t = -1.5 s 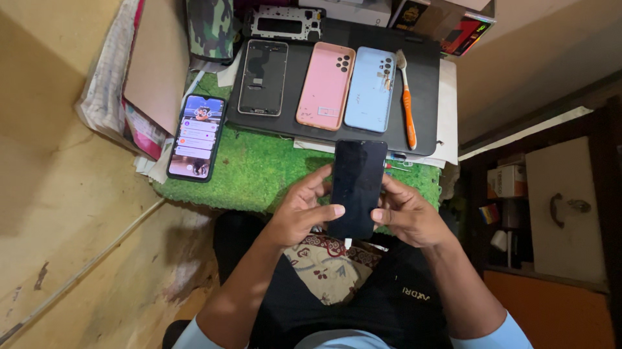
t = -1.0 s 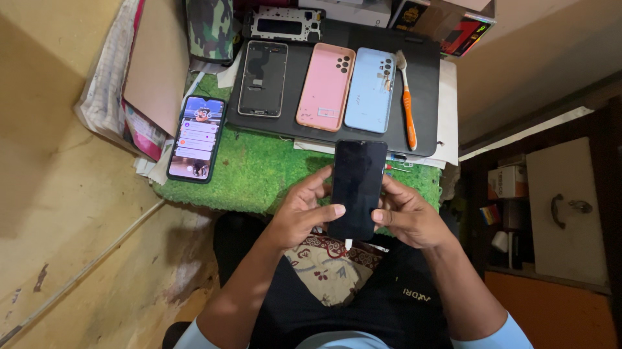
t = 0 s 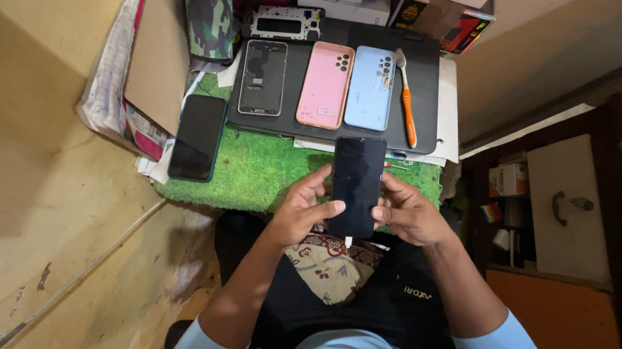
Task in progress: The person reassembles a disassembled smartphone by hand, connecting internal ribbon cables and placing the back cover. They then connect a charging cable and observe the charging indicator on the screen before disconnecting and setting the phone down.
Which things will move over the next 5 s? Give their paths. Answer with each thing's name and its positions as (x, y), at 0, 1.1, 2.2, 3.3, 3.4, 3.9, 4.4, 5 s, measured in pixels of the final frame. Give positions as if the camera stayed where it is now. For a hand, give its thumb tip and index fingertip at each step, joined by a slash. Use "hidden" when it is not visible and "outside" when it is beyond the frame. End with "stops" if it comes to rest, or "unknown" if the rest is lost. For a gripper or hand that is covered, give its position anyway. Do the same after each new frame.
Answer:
left hand: (343, 204)/(346, 163) (342, 203)/(342, 161) (344, 200)/(345, 164) (348, 202)/(351, 166) (347, 201)/(352, 167) (341, 191)/(349, 164) stops

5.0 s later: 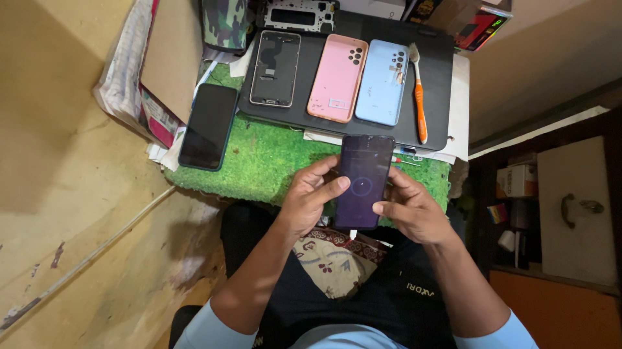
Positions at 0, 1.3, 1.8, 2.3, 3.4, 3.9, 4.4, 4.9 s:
left hand: (348, 182)/(355, 161) (346, 180)/(354, 160) (346, 180)/(354, 159) (346, 180)/(354, 160) (346, 180)/(353, 158) (343, 177)/(352, 157) (342, 193)/(351, 157) (343, 197)/(356, 167)

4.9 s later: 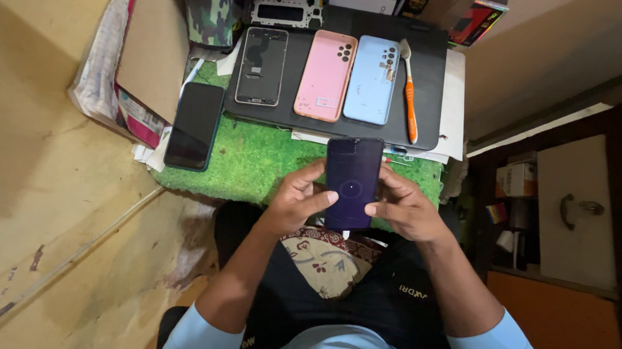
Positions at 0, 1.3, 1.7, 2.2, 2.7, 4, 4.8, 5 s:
black smartphone with exposed back: (351, 183) (356, 181) (355, 179) (357, 179) (373, 191) (367, 185) stops
red charging cable with white plug: (346, 237) (348, 238) (349, 239) (349, 238) (341, 255) (346, 239) stops
left hand: (336, 197)/(349, 166) (331, 187)/(343, 156) (331, 185)/(342, 153) (331, 185)/(344, 154) (351, 208)/(359, 172) (336, 192)/(350, 166) stops
right hand: (367, 213)/(357, 166) (371, 208)/(361, 166) (372, 205)/(360, 163) (372, 206)/(360, 163) (385, 212)/(372, 164) (381, 215)/(371, 175) stops

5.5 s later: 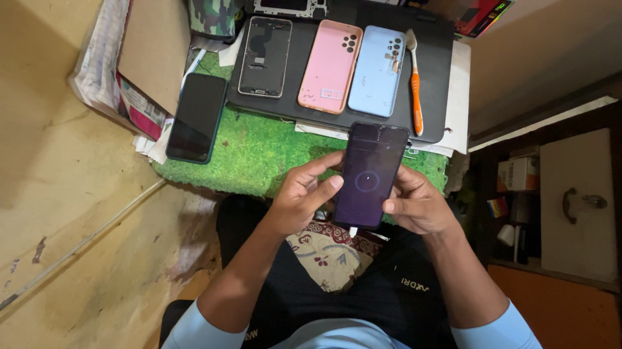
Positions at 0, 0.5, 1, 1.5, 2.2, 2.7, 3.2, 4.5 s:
black smartphone with exposed back: (369, 174) (369, 173) (367, 172) (352, 170) (350, 193) (346, 194) (342, 172) (342, 174)
red charging cable with white plug: (353, 234) (355, 235) (353, 233) (340, 233) (310, 260) (291, 246) hidden (293, 166)
left hand: (339, 181)/(350, 154) (340, 179)/(349, 151) (340, 177)/(350, 148) (342, 177)/(354, 153) (332, 161)/(380, 180) (340, 171)/(357, 190) (316, 210)/(320, 147) (312, 201)/(319, 130)
right hand: (386, 206)/(373, 163) (385, 204)/(372, 159) (384, 202)/(372, 158) (356, 210)/(363, 153) (403, 163)/(398, 140) (391, 167)/(379, 157) (388, 171)/(385, 162) (370, 206)/(382, 153)

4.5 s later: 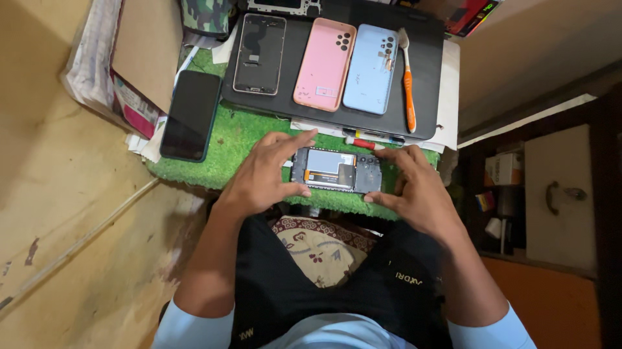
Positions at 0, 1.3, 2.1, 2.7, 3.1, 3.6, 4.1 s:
red charging cable with white plug: (288, 164) (262, 175) stops
left hand: (307, 198)/(313, 128) (311, 196)/(315, 131) (311, 197)/(315, 134) (325, 200)/(327, 149) (342, 200)/(346, 158) (353, 201)/(358, 171) (358, 198)/(363, 174)
right hand: (364, 202)/(375, 150) (363, 191)/(375, 162) (365, 200)/(381, 152) (391, 160)/(383, 152) (384, 160)/(383, 150) (397, 202)/(393, 186) (381, 204)/(385, 207)

